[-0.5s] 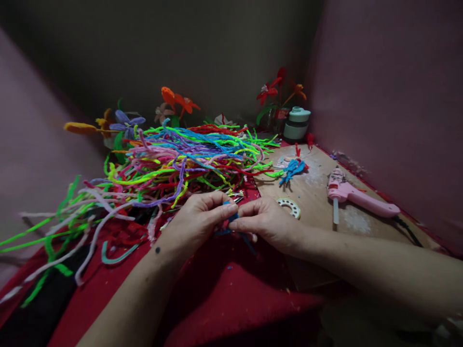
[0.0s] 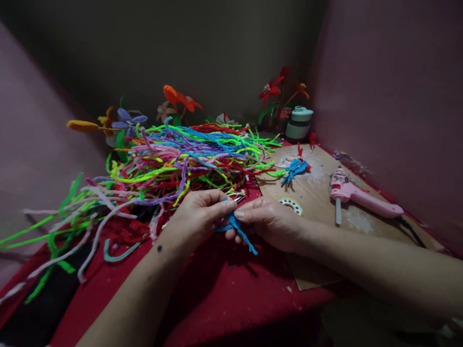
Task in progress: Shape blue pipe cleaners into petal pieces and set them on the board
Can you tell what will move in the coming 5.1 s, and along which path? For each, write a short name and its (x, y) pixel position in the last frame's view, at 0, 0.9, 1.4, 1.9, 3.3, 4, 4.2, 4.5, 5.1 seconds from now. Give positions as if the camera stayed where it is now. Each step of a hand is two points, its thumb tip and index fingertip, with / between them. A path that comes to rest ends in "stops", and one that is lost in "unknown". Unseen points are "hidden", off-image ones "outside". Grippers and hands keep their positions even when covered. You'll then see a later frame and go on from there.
blue pipe cleaner petal: (234, 222) (233, 219) (233, 221) (232, 214) (234, 199) (236, 203) (242, 213) (235, 210) (238, 218)
left hand: (240, 205)/(233, 216) (237, 201)/(229, 211) (240, 202)/(232, 213) (235, 193)/(232, 208) (238, 202)/(231, 211) (239, 201)/(238, 209) (238, 201)/(242, 206) (237, 195)/(238, 200) (242, 203)/(242, 208)
right hand: (236, 217)/(229, 231) (237, 215)/(229, 221) (235, 221)/(231, 225) (233, 218)/(234, 221) (235, 211)/(243, 216) (236, 213)/(245, 221) (237, 213)/(244, 220) (237, 211)/(238, 219) (235, 219)/(238, 226)

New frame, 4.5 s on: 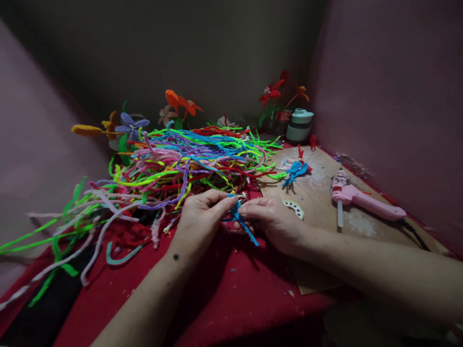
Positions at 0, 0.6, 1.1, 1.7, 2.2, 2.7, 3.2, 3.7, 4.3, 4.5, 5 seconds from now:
blue pipe cleaner petal: (237, 213) (239, 221) (247, 200) (247, 197) (250, 198) (247, 200) (250, 200) (244, 201) (251, 194) stops
left hand: (238, 198)/(239, 203) (243, 206)/(243, 211) (241, 205)/(237, 213) (247, 208)/(241, 206) (237, 208)/(243, 212) (240, 207)/(238, 218) (236, 212)/(238, 218) (226, 194)/(233, 206) (232, 213)/(232, 218) (231, 212)/(235, 216) (238, 203)/(244, 219)
right hand: (238, 214)/(240, 222) (236, 222)/(239, 229) (239, 203)/(249, 211) (242, 206)/(248, 211) (244, 207)/(252, 210) (243, 206)/(243, 209) (246, 208)/(250, 214) (244, 208)/(245, 212) (246, 203)/(253, 206) (244, 202)/(251, 204) (243, 202)/(248, 208)

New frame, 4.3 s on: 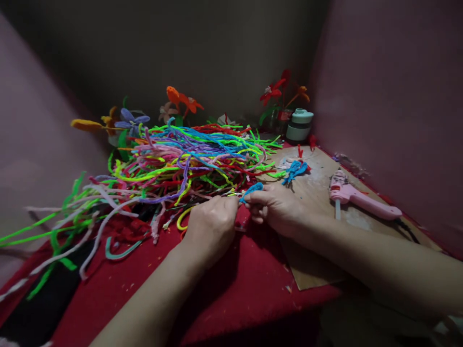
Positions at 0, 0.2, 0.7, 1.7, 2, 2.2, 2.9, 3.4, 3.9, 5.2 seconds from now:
blue pipe cleaner petal: (250, 192) (250, 190) (251, 189) (228, 177) (272, 174) (298, 151) (284, 162) stops
left hand: (232, 210)/(232, 215) (231, 209)/(234, 213) (238, 200)/(244, 216) (231, 194)/(229, 201) (264, 187)/(259, 195) (293, 162)/(286, 170) (284, 183)/(283, 190) (193, 127)/(199, 128) (199, 124)/(203, 129) (217, 175)/(220, 178)
right hand: (246, 200)/(253, 203) (244, 199)/(251, 201) (243, 198)/(248, 204) (249, 181)/(251, 196) (224, 272)/(250, 269) (224, 282)/(243, 277) (231, 271)/(253, 271) (229, 271)/(258, 262) (228, 267)/(258, 258) (253, 177)/(246, 182)

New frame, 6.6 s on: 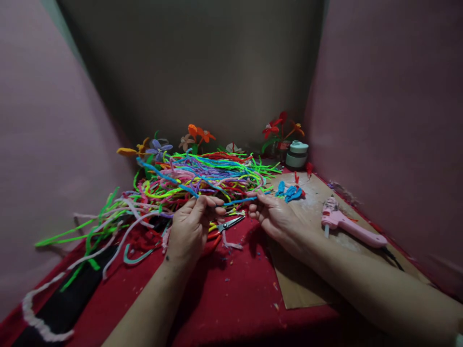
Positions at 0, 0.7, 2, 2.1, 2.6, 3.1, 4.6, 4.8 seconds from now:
long blue pipe cleaner: (210, 200) (189, 201) (234, 212) (235, 211) (235, 216) (234, 216) (228, 211) (222, 210)
left hand: (209, 196)/(214, 205) (209, 198)/(215, 198) (231, 207)/(229, 212) (233, 208)/(231, 212) (240, 218)/(238, 223) (237, 216)/(236, 217) (240, 223)/(239, 226) (232, 216)/(231, 218)
right hand: (256, 192)/(253, 195) (243, 205)/(248, 213) (240, 214)/(234, 210) (242, 209)/(235, 210) (237, 211)/(237, 220) (233, 219)/(237, 234) (234, 240)/(233, 247) (237, 225)/(229, 237)

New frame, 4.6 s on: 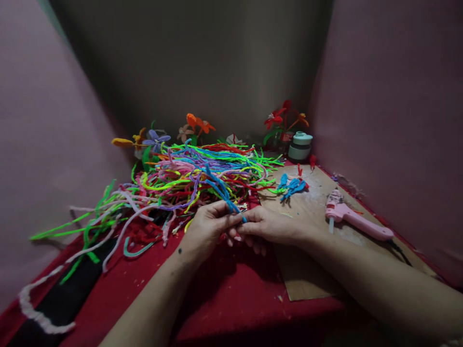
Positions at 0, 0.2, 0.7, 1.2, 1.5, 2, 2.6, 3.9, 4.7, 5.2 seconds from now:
long blue pipe cleaner: (230, 203) (224, 202) (224, 197) (221, 198) (220, 199) (222, 201) (222, 202) (228, 204) (235, 204) (239, 207)
left hand: (244, 216)/(242, 219) (235, 208)/(234, 210) (238, 208)/(238, 207) (239, 208)/(239, 214) (239, 207)/(238, 212) (238, 209)/(234, 220) (235, 207)/(227, 225) (237, 207)/(226, 218) (240, 212)/(236, 218) (231, 219)/(232, 220)
right hand: (236, 233)/(235, 240) (240, 217)/(231, 229) (239, 214)/(236, 227) (242, 214)/(244, 215) (239, 215)/(242, 213) (242, 219)/(243, 230) (235, 224)/(242, 231) (237, 221)/(237, 228) (240, 216)/(241, 223) (240, 221)/(245, 228)

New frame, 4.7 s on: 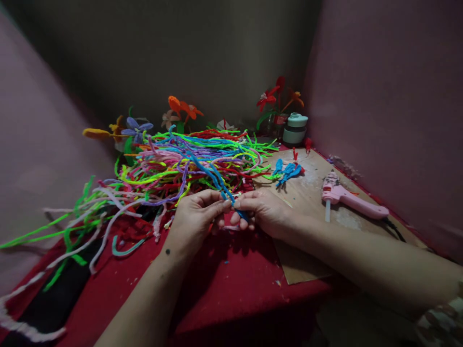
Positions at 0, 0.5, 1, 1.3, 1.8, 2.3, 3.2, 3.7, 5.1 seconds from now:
long blue pipe cleaner: (227, 194) (231, 197) (224, 204) (227, 202) (242, 209) (230, 189) (228, 198) (233, 210) (233, 207)
left hand: (232, 202)/(229, 208) (223, 210)/(225, 210) (234, 210)/(223, 220) (231, 208)/(221, 219) (238, 210)/(236, 213) (232, 185)/(225, 196) (229, 199)/(227, 205) (234, 203)/(230, 213) (234, 198)/(229, 198)
right hand: (234, 206)/(235, 213) (233, 211)/(239, 218) (238, 213)/(235, 219) (240, 212)/(236, 218) (238, 213)/(238, 220) (235, 199)/(237, 211) (238, 208)/(235, 213) (237, 198)/(234, 205) (228, 210)/(236, 224)

